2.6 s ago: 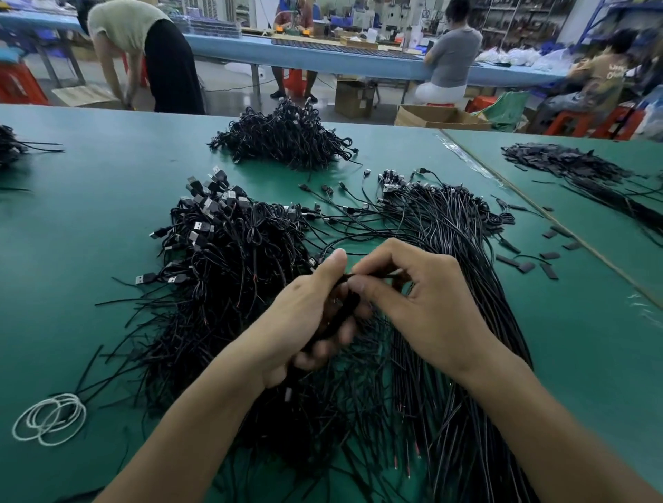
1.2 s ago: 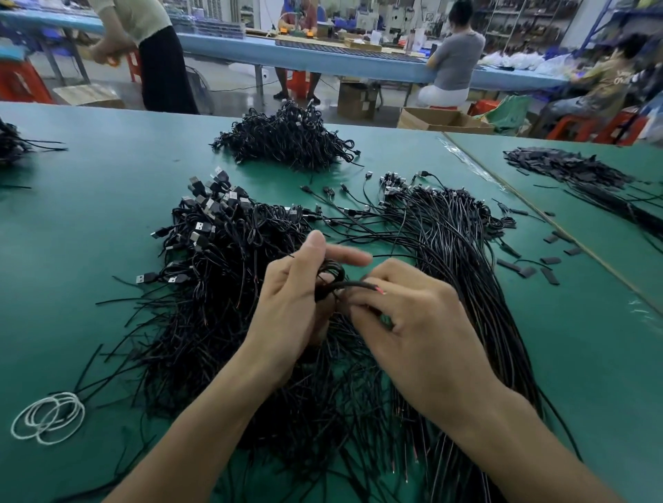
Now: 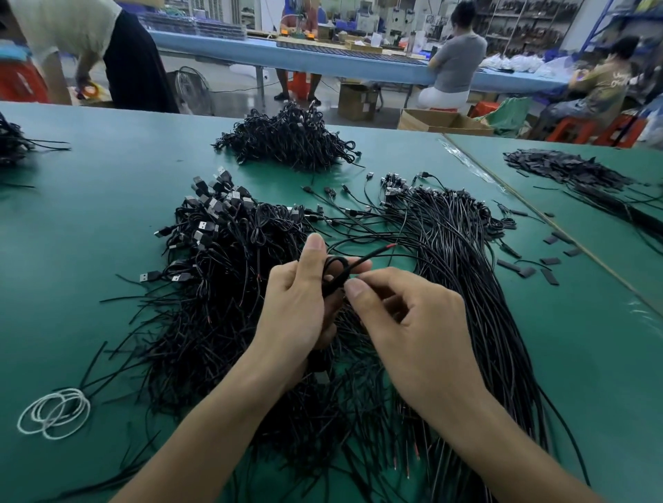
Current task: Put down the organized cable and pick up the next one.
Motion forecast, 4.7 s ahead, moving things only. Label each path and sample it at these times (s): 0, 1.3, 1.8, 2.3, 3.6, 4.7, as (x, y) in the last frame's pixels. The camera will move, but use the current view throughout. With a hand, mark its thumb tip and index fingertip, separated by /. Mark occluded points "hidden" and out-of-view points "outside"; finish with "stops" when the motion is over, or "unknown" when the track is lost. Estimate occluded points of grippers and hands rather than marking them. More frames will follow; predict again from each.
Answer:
black USB cable: (331, 285) (331, 361) (321, 382) (321, 389) (380, 294) (374, 286)
black twist tie: (343, 280) (366, 309) (375, 325) hidden hidden hidden
left hand: (317, 232)/(366, 274) (380, 351)/(368, 333) (382, 361)/(379, 356) (378, 344)/(380, 350) (397, 301)/(384, 267) (385, 300)/(359, 288)
right hand: (347, 283)/(342, 283) (364, 311)/(368, 318) (354, 324)/(367, 317) (357, 311)/(363, 315) (382, 273)/(383, 287) (380, 282)/(381, 289)

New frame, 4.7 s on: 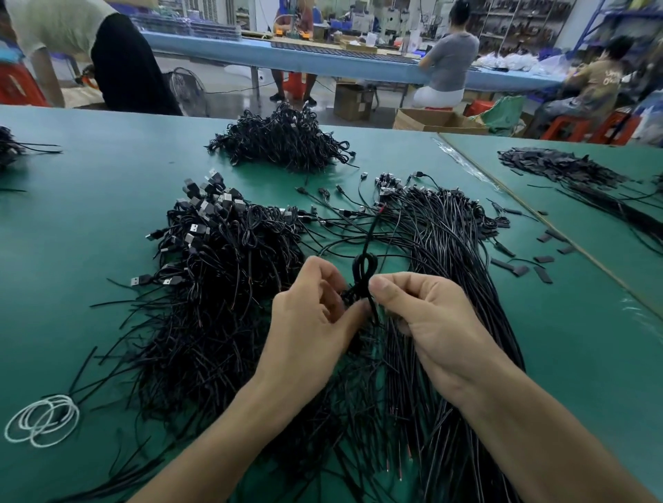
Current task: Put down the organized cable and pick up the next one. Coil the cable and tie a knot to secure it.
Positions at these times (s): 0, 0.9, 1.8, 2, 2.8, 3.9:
black USB cable: (364, 287) (360, 299) (240, 230) (237, 238) hidden hidden
black USB cable: hidden hidden hidden hidden (350, 303) (329, 301)
left hand: (374, 301)/(348, 290) (386, 315)/(347, 293) (258, 235)/(252, 211) (240, 249)/(237, 223) (361, 316)/(376, 263) (332, 263)/(304, 284)
right hand: (370, 283)/(370, 290) (367, 288)/(364, 298) (398, 326)/(397, 319) (401, 323)/(405, 314) (351, 321)/(351, 331) (345, 290)/(328, 311)

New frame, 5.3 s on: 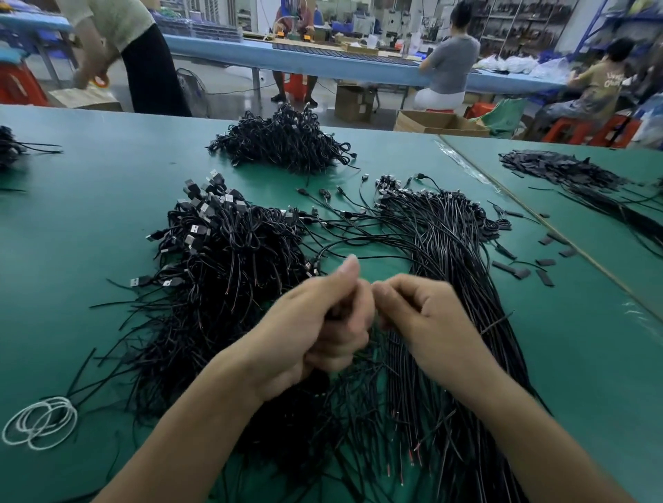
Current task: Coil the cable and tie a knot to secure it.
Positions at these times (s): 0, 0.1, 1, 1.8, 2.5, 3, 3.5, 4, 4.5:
black USB cable: (342, 309) (314, 318) (308, 293) (317, 300) (335, 347) (349, 330) (319, 299) (302, 282) (330, 297)
left hand: (362, 252)/(356, 327) (328, 234)/(352, 286) (311, 230)/(366, 259) (310, 233)/(356, 255) (365, 276)/(333, 339) (360, 265)/(371, 317) (322, 245)/(333, 307) (291, 234)/(312, 298) (339, 257)/(343, 318)
right hand: (368, 287)/(365, 313) (350, 312)/(347, 340) (353, 306)/(354, 341) (333, 333)/(343, 367) (369, 288)/(363, 300) (360, 293)/(361, 299) (354, 320)/(353, 309) (357, 361)/(353, 360) (370, 272)/(367, 268)

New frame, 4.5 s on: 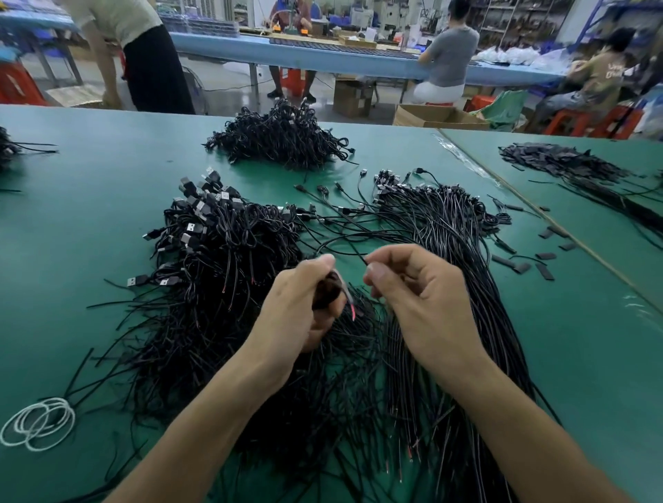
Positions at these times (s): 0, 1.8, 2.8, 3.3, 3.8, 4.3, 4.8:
black USB cable: (325, 295) (340, 329) (349, 356) (340, 332) (338, 323) (341, 323) (371, 268)
black twist tie: (354, 255) (345, 307) hidden hidden hidden hidden hidden
left hand: (334, 254)/(339, 315) (394, 347)/(367, 345) (376, 379)/(378, 378) (370, 302)/(374, 319) (365, 291)/(368, 308) (368, 294)/(380, 302) (364, 282)/(365, 268)
right hand: (366, 269)/(363, 264) (349, 307)/(351, 313) (375, 347)/(345, 346) (368, 296)/(361, 299) (373, 305)/(351, 286) (372, 297)/(353, 288) (372, 281)/(385, 269)

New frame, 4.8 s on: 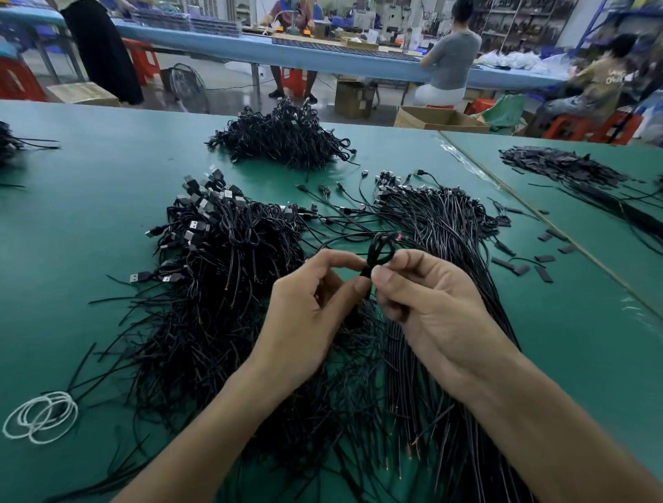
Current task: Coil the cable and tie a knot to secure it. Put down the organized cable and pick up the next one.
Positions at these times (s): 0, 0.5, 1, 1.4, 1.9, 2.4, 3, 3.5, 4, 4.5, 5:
black USB cable: (375, 265) (365, 264) (367, 284) (368, 273) (368, 286) (352, 276) (321, 245) (241, 215) hidden hidden hidden
black USB cable: hidden hidden hidden hidden hidden hidden hidden (432, 301) (338, 255) (342, 281) (367, 271)
left hand: (368, 279)/(369, 266) (317, 241)/(367, 245) (388, 292)/(353, 266) (329, 257)/(353, 249) (389, 310)/(352, 280) (358, 271)/(353, 260) (337, 264)/(322, 225) (259, 208)/(247, 191) (310, 219)/(324, 243) (342, 274)/(309, 293) (374, 269)/(338, 325)
right hand: (376, 278)/(388, 267) (363, 298)/(391, 292) (375, 282)/(402, 274) (372, 295)/(396, 286) (371, 284)/(402, 277) (359, 306)/(383, 298) (392, 288)/(390, 291) (443, 302)/(437, 300) (365, 258)/(382, 284) (369, 303)/(371, 256) (374, 256)/(367, 273)

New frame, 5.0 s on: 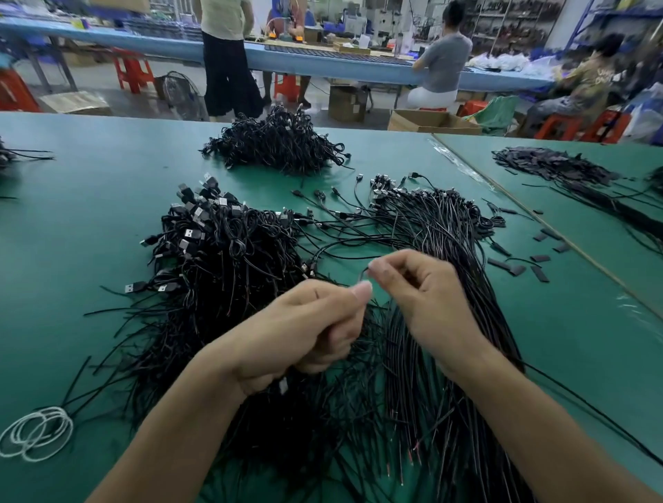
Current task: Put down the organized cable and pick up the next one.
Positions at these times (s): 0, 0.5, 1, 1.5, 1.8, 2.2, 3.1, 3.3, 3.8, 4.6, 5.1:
black USB cable: (363, 278) (339, 319) (335, 311) (344, 333) (316, 307) (352, 335) (340, 329) (337, 305) (301, 273) (325, 290) (319, 356)
black twist tie: hidden hidden hidden hidden hidden hidden hidden hidden (360, 342) (310, 275) (308, 283)
left hand: (369, 276)/(335, 332) (353, 273)/(371, 322) (342, 248)/(393, 264) (369, 280)/(376, 351) (322, 227)/(350, 268) (363, 280)/(361, 330) (346, 270)/(390, 302) (336, 258)/(365, 306) (298, 235)/(310, 295) (311, 237)/(368, 261) (342, 261)/(343, 318)
right hand: (369, 263)/(363, 279) (348, 287)/(358, 299) (353, 301)/(357, 333) (358, 301)/(375, 308) (346, 292)/(342, 319) (352, 320)/(356, 328) (342, 290)/(344, 286) (359, 260)/(356, 267) (359, 337)/(360, 333) (344, 286)/(331, 278) (345, 309)/(342, 323)

